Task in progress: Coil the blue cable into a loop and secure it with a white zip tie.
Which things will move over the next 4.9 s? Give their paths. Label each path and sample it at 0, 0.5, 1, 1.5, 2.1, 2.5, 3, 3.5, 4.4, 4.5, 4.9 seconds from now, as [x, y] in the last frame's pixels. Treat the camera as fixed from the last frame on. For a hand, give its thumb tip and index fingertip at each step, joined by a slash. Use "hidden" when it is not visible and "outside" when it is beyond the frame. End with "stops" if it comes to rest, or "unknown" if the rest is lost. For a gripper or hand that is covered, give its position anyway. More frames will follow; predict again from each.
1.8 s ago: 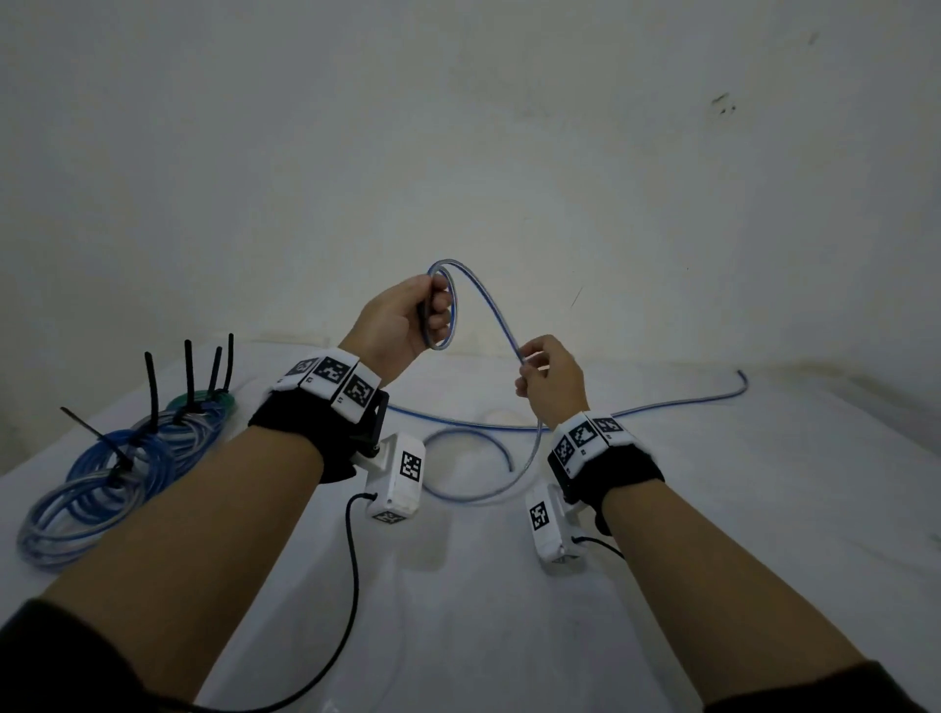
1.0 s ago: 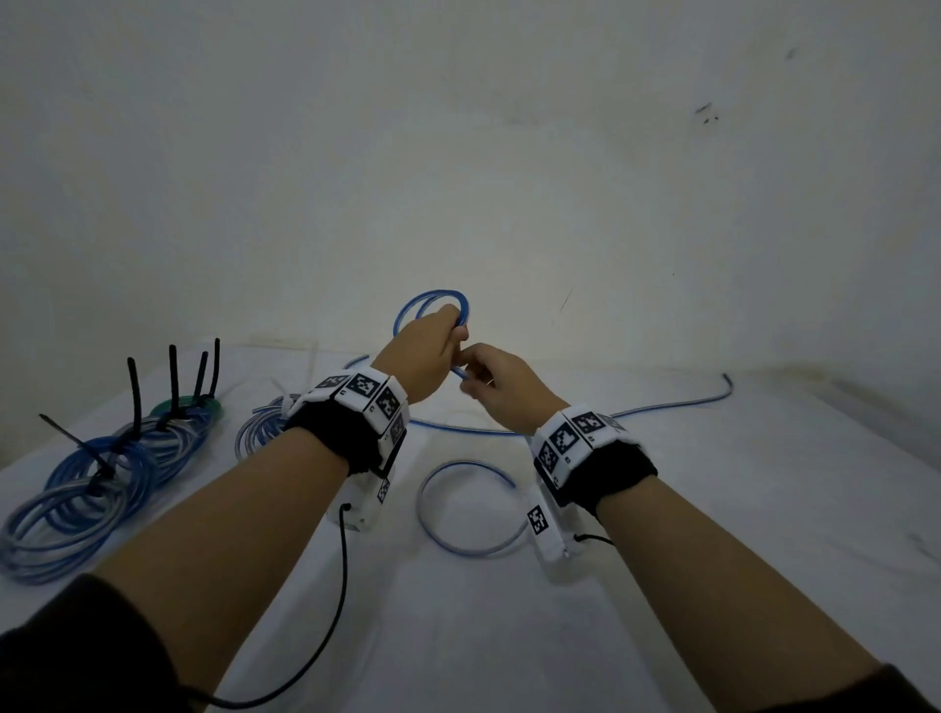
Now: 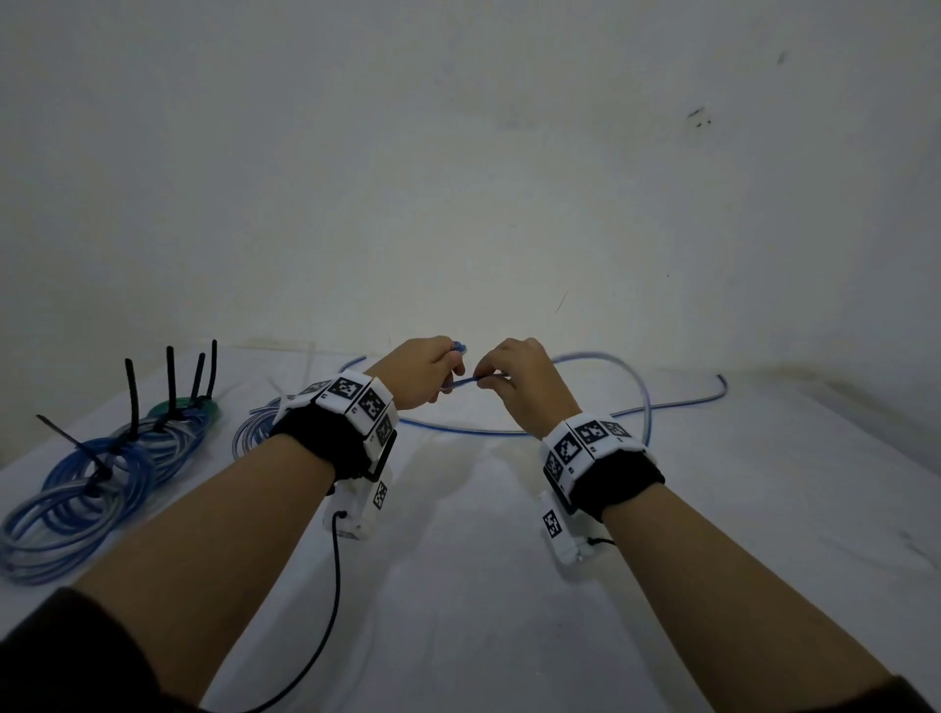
blue cable: [468, 379] [456, 396] [462, 389] [458, 324] [446, 347] [448, 320] [463, 325] [479, 379] [466, 357] [462, 355] [471, 347]
left hand: [456, 348]/[458, 373] [470, 337]/[462, 369] [468, 320]/[462, 360] [421, 283]/[433, 296] [418, 286]/[432, 295] [369, 273]/[441, 303] [480, 359]/[478, 341] [475, 350]/[479, 372] [440, 304]/[453, 331] [435, 305]/[457, 330] [452, 308]/[484, 328]
right hand: [481, 377]/[476, 382] [475, 354]/[472, 355] [504, 337]/[498, 349] [517, 385]/[519, 372] [497, 411]/[482, 390] [493, 368]/[487, 370] [497, 345]/[488, 352] [495, 340]/[510, 327] [525, 371]/[503, 362] [513, 385]/[494, 364] [487, 390]/[490, 381]

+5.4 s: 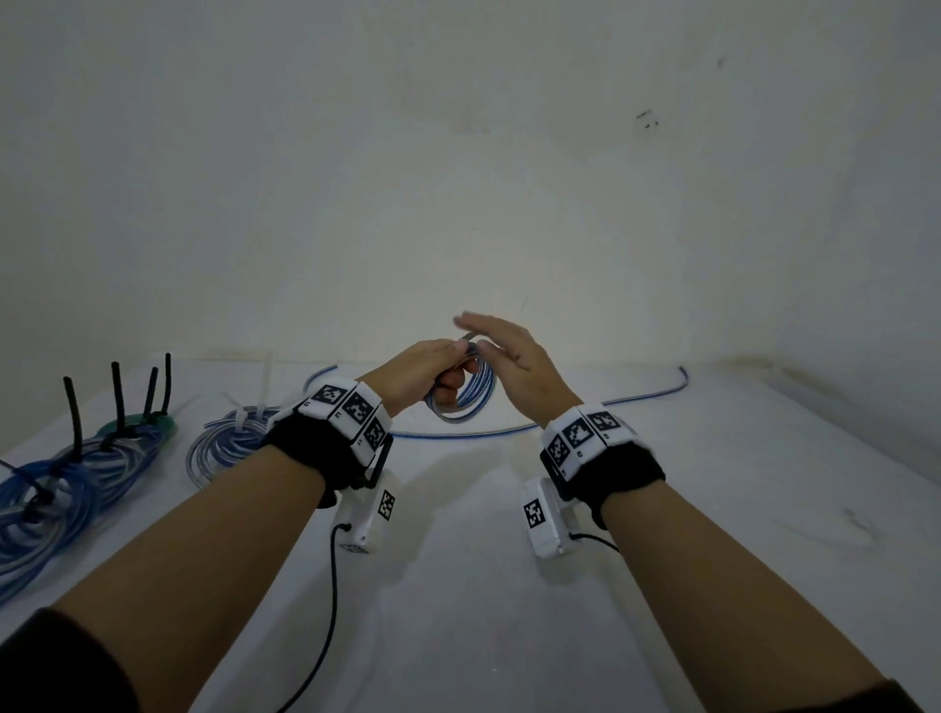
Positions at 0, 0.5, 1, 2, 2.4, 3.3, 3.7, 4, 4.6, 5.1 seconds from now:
blue cable: [463, 385] [593, 398] [755, 446] [652, 414] [524, 374] [451, 375] [465, 378] [462, 376] [456, 381] [454, 386]
white zip tie: hidden hidden hidden hidden [579, 332] [486, 332] [478, 360] [474, 357] [467, 361] [472, 377]
left hand: [465, 336]/[472, 368] [579, 340]/[584, 369] [739, 392]/[752, 422] [632, 368]/[648, 393] [506, 330]/[501, 340] [450, 337]/[446, 332] [468, 343]/[469, 342] [463, 340]/[465, 339] [457, 345]/[458, 347] [461, 366]/[463, 370]
right hand: [480, 342]/[459, 317] [600, 355]/[590, 352] [803, 442]/[793, 445] [738, 391]/[734, 389] [579, 357]/[575, 357] [488, 340]/[485, 342] [503, 335]/[485, 351] [491, 345]/[494, 352] [481, 350]/[478, 355] [477, 356]/[471, 350]

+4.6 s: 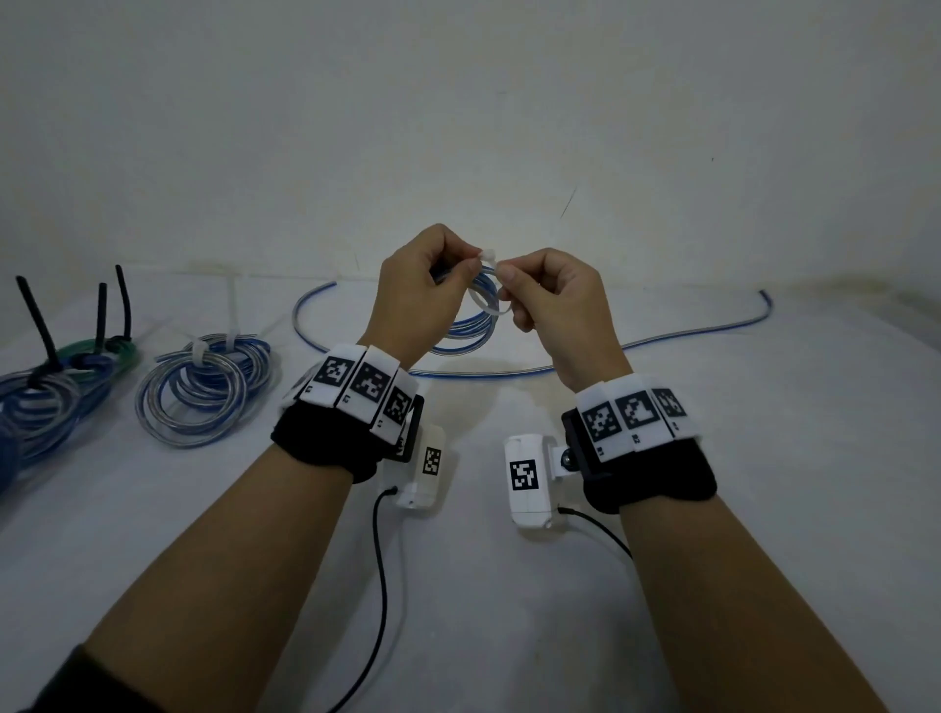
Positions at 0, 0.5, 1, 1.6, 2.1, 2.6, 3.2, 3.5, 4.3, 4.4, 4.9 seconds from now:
blue cable: [468, 313] [460, 322] [471, 335] [431, 378] [368, 391] [175, 332] outside outside [26, 428] stops
blue cable: [512, 373] [512, 373] [512, 373] [512, 373] [512, 373] [512, 373] [512, 373] [512, 373] [512, 373] [512, 373] [440, 380]
white zip tie: [488, 282] [494, 304] [505, 306] [487, 311] [468, 303] [341, 248] [223, 258] [189, 301] [208, 356] hidden hidden
left hand: [474, 260]/[474, 261] [479, 289]/[481, 295] [492, 288]/[502, 292] [477, 295]/[481, 310] [449, 301]/[451, 307] [324, 244]/[316, 249] [148, 264]/[157, 233] [135, 315]/[146, 294] [188, 236]/[203, 252] [245, 237]/[257, 252] [411, 311]/[409, 314]
right hand: [507, 267]/[502, 275] [501, 275]/[492, 266] [520, 271]/[530, 276] [498, 282]/[499, 290] [467, 276]/[469, 285] [357, 221]/[361, 241] [226, 289]/[252, 272] [202, 320]/[195, 322] [307, 361]/[312, 366] [360, 364]/[374, 360] [479, 381]/[473, 379]

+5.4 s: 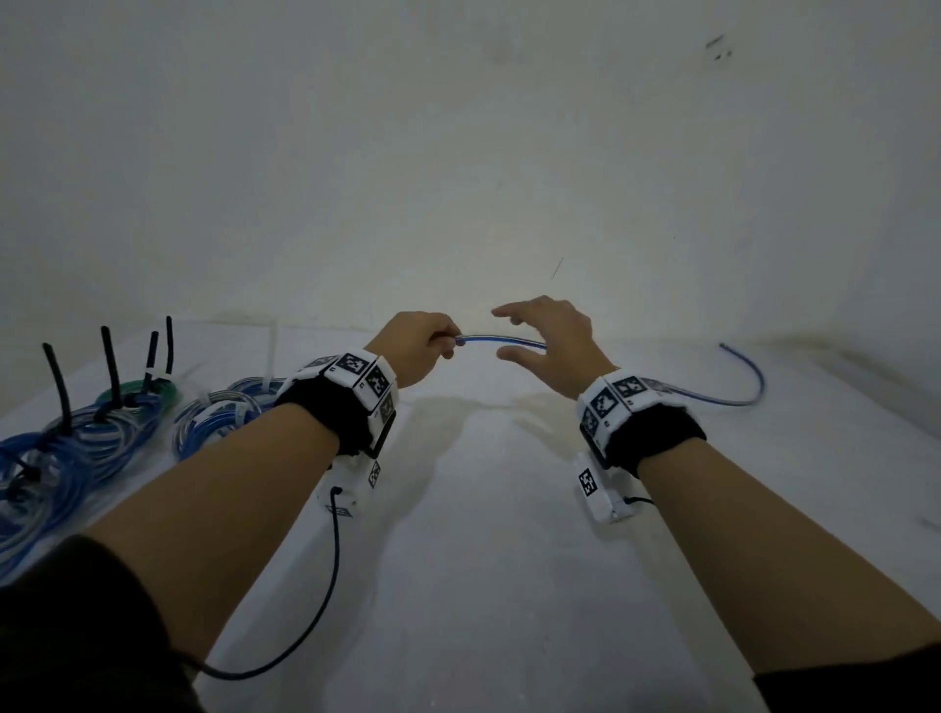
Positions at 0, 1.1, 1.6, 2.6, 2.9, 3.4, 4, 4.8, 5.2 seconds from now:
blue cable: [532, 344] [486, 291] [415, 402] [465, 340] [426, 315] [370, 302] [366, 369] [381, 360] [417, 383]
left hand: [444, 334]/[457, 340] [396, 277]/[427, 272] [422, 297]/[444, 287] [444, 303]/[444, 338] [414, 275]/[419, 297] [389, 253]/[402, 259] [418, 274]/[424, 289] [442, 309]/[428, 329] [451, 338]/[443, 365]
right hand: [501, 345]/[499, 317] [528, 317]/[525, 325] [478, 379]/[457, 376] [496, 335]/[487, 313] [522, 329]/[513, 313] [480, 349]/[474, 340] [446, 378]/[445, 362] [462, 394]/[452, 373] [459, 354]/[462, 359]

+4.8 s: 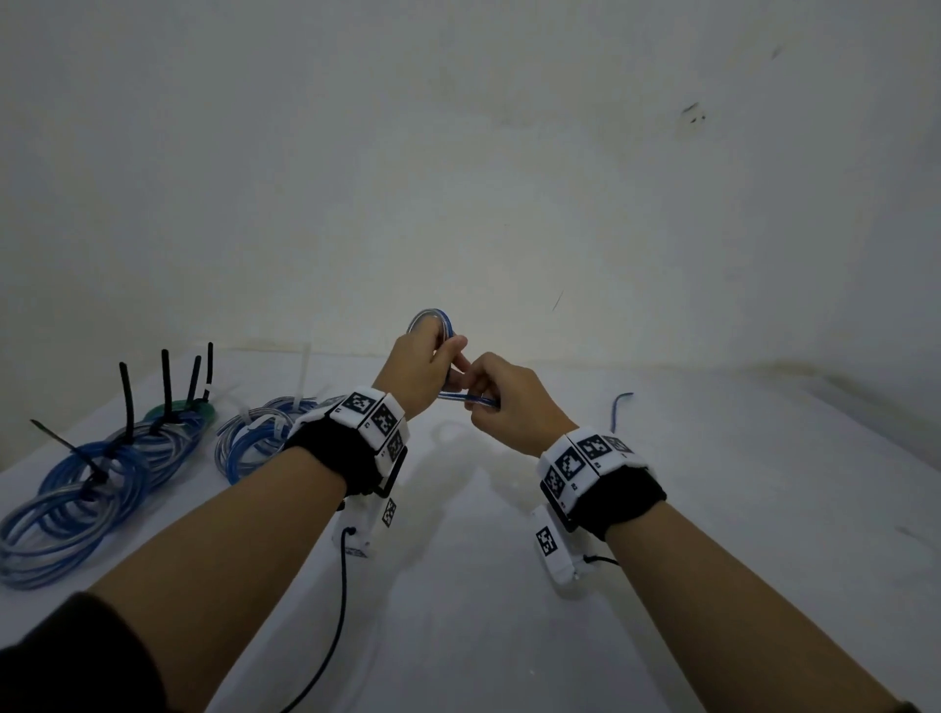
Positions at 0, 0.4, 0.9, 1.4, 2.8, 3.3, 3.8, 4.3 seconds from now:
blue cable: [443, 353] [464, 369] [475, 386] [449, 365] [417, 326] [467, 379] [467, 383] [467, 360]
left hand: [459, 333]/[447, 350] [466, 358]/[460, 382] [477, 367]/[458, 400] [434, 317]/[423, 348] [432, 302]/[439, 318] [465, 361]/[462, 392] [470, 329]/[458, 365] [439, 312]/[445, 346]
right hand: [476, 407]/[467, 388] [474, 372]/[475, 377] [490, 362]/[496, 393] [532, 366]/[523, 367] [466, 398]/[452, 395] [466, 376]/[483, 369] [522, 360]/[500, 349] [510, 369]/[499, 370]

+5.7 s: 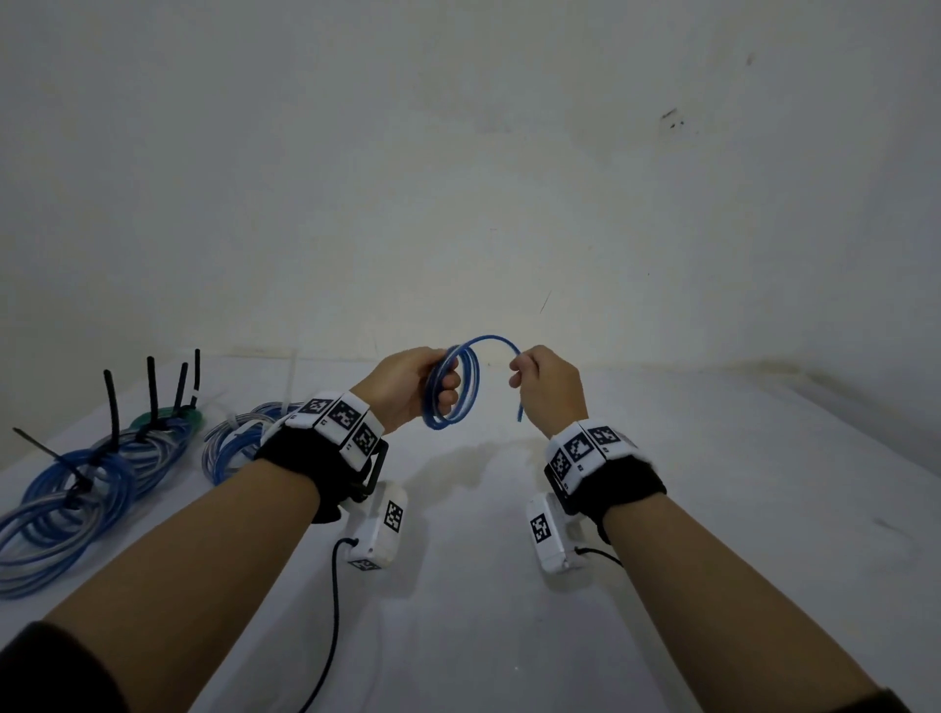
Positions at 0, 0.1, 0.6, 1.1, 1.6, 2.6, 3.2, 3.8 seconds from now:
blue cable: [456, 384] [451, 382] [447, 382] [449, 370] [433, 348] [466, 372] [488, 379] [554, 385]
left hand: [447, 349]/[453, 370] [458, 345]/[460, 372] [453, 330]/[448, 370] [433, 327]/[442, 353] [401, 309]/[417, 326] [469, 335]/[475, 356] [492, 336]/[502, 372] [545, 333]/[542, 347]
right hand: [531, 355]/[516, 364] [520, 360]/[508, 360] [513, 356]/[512, 359] [526, 367]/[520, 361] [489, 401]/[465, 380] [475, 356]/[487, 338] [511, 354]/[517, 355] [571, 354]/[568, 344]

